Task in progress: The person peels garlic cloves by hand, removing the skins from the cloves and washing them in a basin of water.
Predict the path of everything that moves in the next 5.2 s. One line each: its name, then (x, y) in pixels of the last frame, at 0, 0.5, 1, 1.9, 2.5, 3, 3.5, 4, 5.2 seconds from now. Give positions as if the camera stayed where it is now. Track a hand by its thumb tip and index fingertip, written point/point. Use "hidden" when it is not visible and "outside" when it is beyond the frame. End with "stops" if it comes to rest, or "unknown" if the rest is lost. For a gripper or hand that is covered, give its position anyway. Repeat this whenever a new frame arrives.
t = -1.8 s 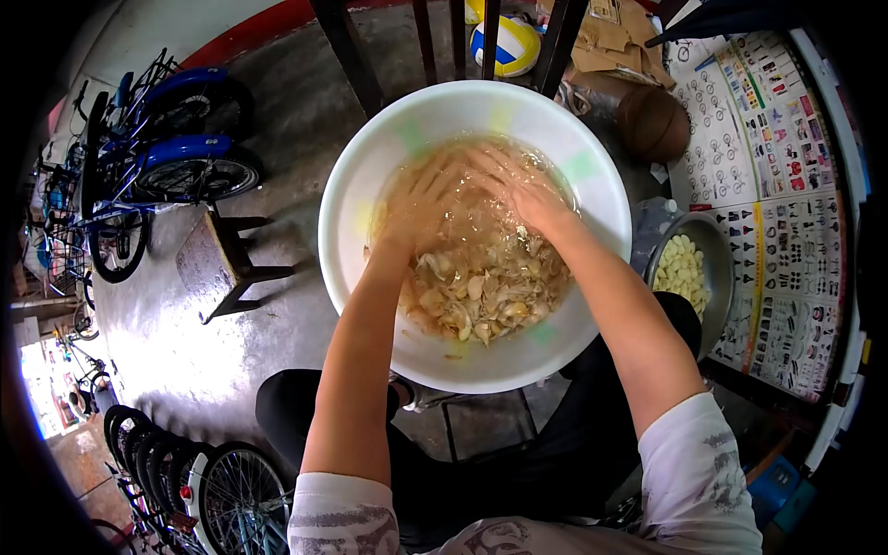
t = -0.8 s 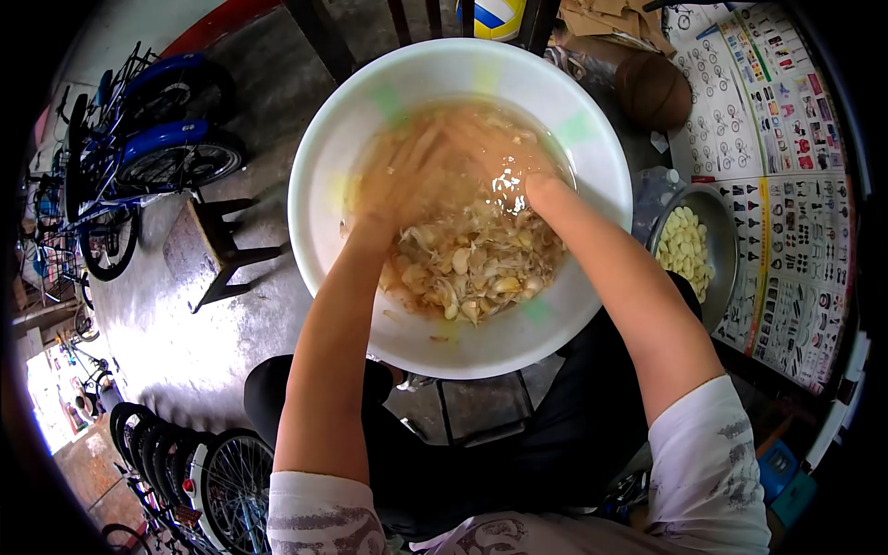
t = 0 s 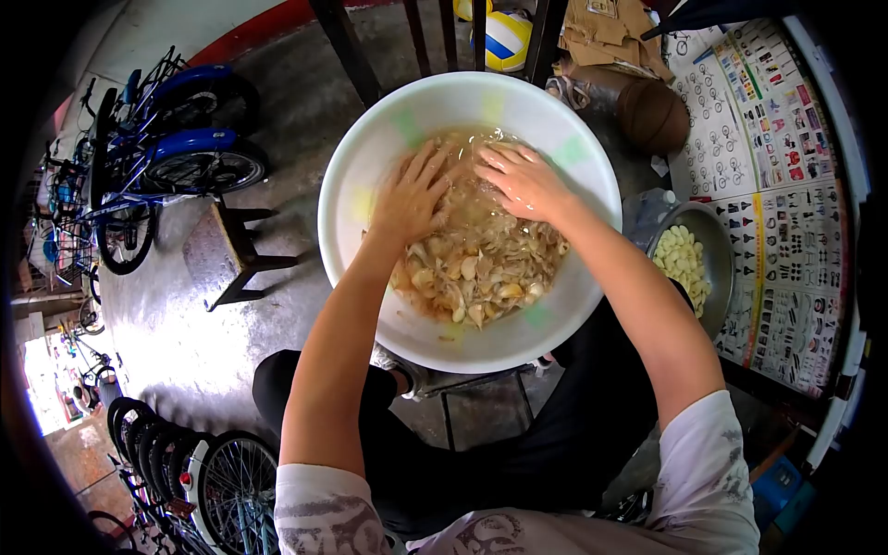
left hand: (447, 203)/(456, 163) (437, 219)/(439, 168) (437, 216)/(441, 165) (458, 220)/(467, 172) (445, 212)/(461, 174) (449, 208)/(465, 164) (442, 212)/(457, 160) (451, 217)/(456, 159) (450, 211)/(452, 165)
right hand: (497, 196)/(476, 167) (495, 199)/(483, 159) (500, 203)/(487, 170) (485, 209)/(474, 178) (482, 204)/(471, 177) (486, 198)/(469, 188) (485, 185)/(469, 177) (486, 182)/(467, 178) (483, 196)/(461, 150)

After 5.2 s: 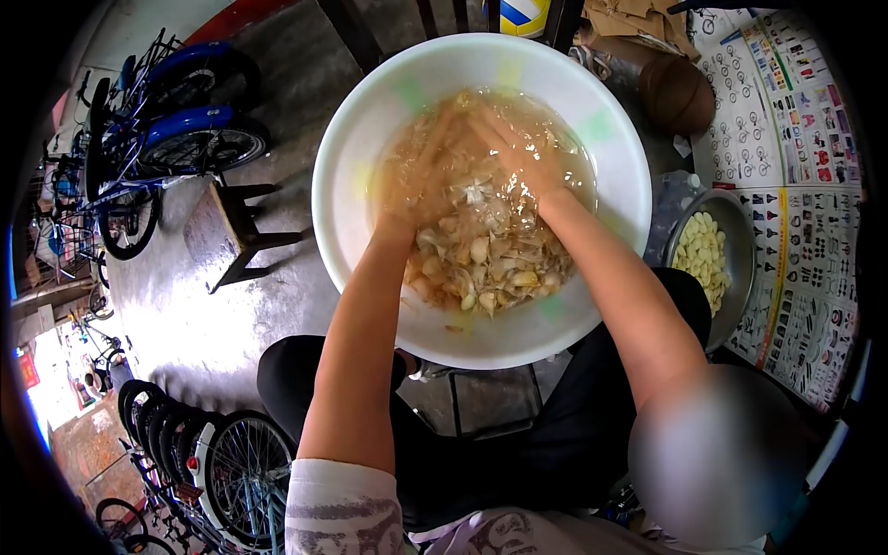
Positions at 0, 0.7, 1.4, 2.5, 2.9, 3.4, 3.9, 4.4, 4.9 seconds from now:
left hand: (461, 188)/(463, 137) (455, 184)/(463, 131) (457, 189)/(453, 137) (447, 189)/(456, 138) (444, 187)/(461, 134) (455, 189)/(464, 134) (450, 189)/(464, 131) (443, 184)/(450, 143) (446, 170)/(442, 129)
right hand: (496, 171)/(473, 121) (487, 157)/(472, 127) (487, 170)/(469, 124) (519, 172)/(502, 144) (511, 166)/(487, 130) (499, 173)/(487, 121) (528, 178)/(488, 133) (521, 155)/(485, 131) (496, 157)/(480, 113)

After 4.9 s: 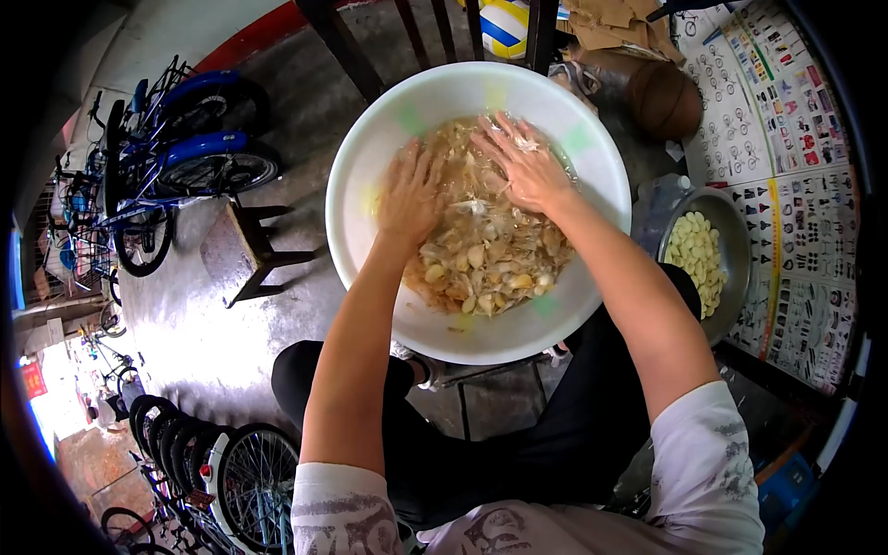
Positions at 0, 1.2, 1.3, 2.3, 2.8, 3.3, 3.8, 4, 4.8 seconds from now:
left hand: (445, 188)/(440, 151) (436, 146)/(461, 162) (428, 145)/(459, 154) (391, 244)/(402, 237) (403, 259)/(414, 239) (383, 230)/(393, 227) (480, 252)/(470, 210) (470, 239)/(456, 197) (484, 271)/(469, 218)
right hand: (490, 173)/(473, 134) (505, 154)/(509, 158) (504, 155)/(508, 158) (519, 163)/(505, 160) (505, 146)/(517, 150) (508, 144)/(489, 131) (501, 206)/(482, 208) (483, 202)/(469, 197) (477, 254)/(464, 211)

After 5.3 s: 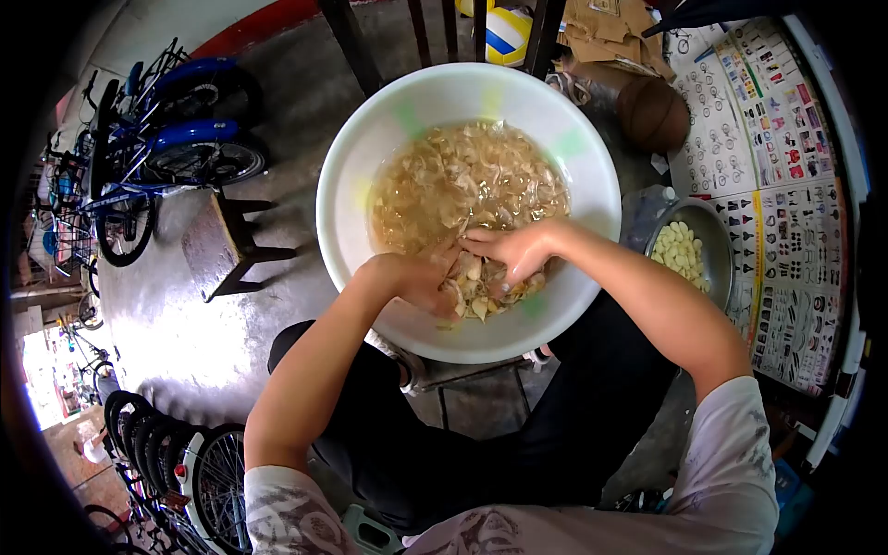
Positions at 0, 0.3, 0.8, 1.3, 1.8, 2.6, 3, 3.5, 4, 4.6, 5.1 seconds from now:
left hand: (455, 313)/(463, 260) (443, 315)/(455, 268) (438, 274)/(453, 261) (454, 263)/(454, 245) (443, 240)/(449, 240) (438, 193)/(442, 192) (429, 191)/(428, 174) (422, 199)/(412, 197) (409, 171)/(419, 153) (436, 197)/(440, 161) (425, 175)/(431, 155)
right hand: (500, 301)/(463, 239) (500, 281)/(455, 244) (502, 252)/(463, 236) (500, 253)/(488, 243) (489, 245)/(485, 244) (500, 152)/(491, 147) (474, 183)/(469, 183) (421, 182)/(400, 169) (483, 127)/(479, 129) (513, 151)/(481, 139) (507, 141)/(503, 149)

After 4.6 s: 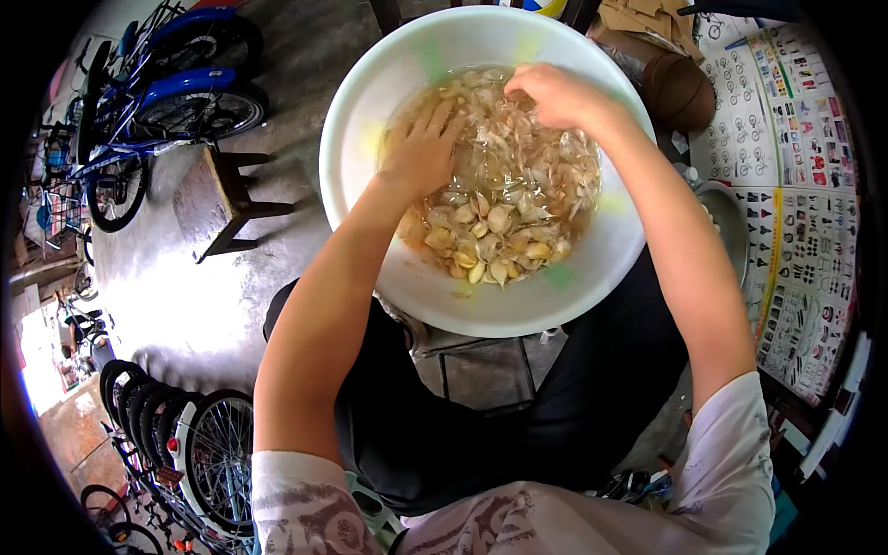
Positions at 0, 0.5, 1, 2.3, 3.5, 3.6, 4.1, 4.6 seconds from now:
single garlic clove: hidden hidden hidden hidden (540, 110) (524, 112) (506, 108) (498, 114)
left hand: (455, 150)/(462, 111) (447, 123)/(454, 102) (447, 130)/(448, 122) (544, 202)/(560, 170) (533, 126)/(543, 98) (531, 123)/(537, 96) (512, 120)/(506, 101) (500, 128)/(502, 112)
right hand: (544, 107)/(509, 91) (538, 95)/(534, 103) (553, 107)/(539, 105) (589, 185)/(574, 171) (560, 107)/(549, 108) (548, 110)/(537, 110) (530, 98)/(522, 91) (522, 114)/(509, 101)

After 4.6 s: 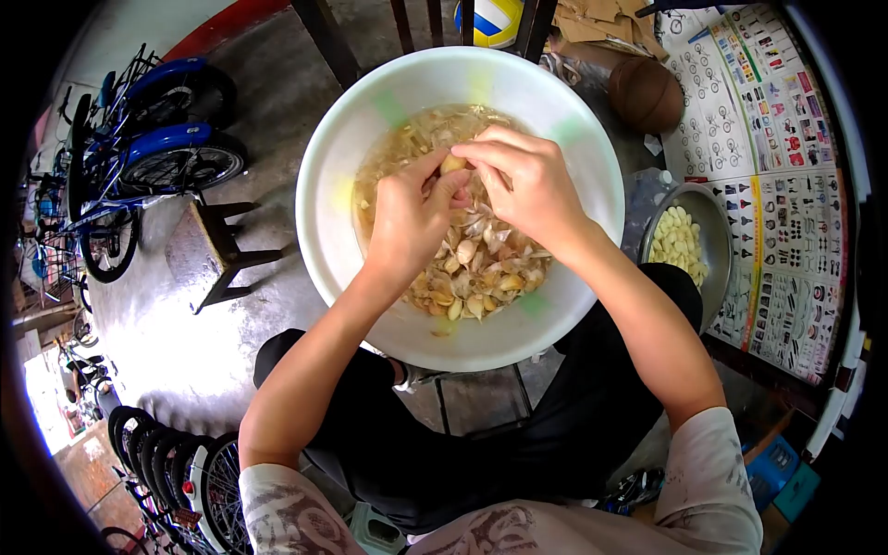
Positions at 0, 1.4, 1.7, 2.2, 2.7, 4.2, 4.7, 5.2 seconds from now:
single garlic clove: (452, 164) (437, 148) (442, 156) (419, 146) (427, 152) (414, 155) (418, 145) (428, 154)
left hand: (456, 176)/(458, 158) (436, 165)/(441, 139) (427, 168)/(441, 136) (415, 159)/(424, 122) (426, 160)/(439, 134) (435, 159)/(416, 123) (422, 153)/(413, 127) (421, 168)/(419, 150)
right hand: (474, 162)/(460, 152) (459, 148)/(450, 132) (464, 149)/(455, 136) (444, 156)/(437, 141) (453, 155)/(442, 141) (434, 145)/(431, 141) (467, 147)/(451, 145) (454, 146)/(453, 138)

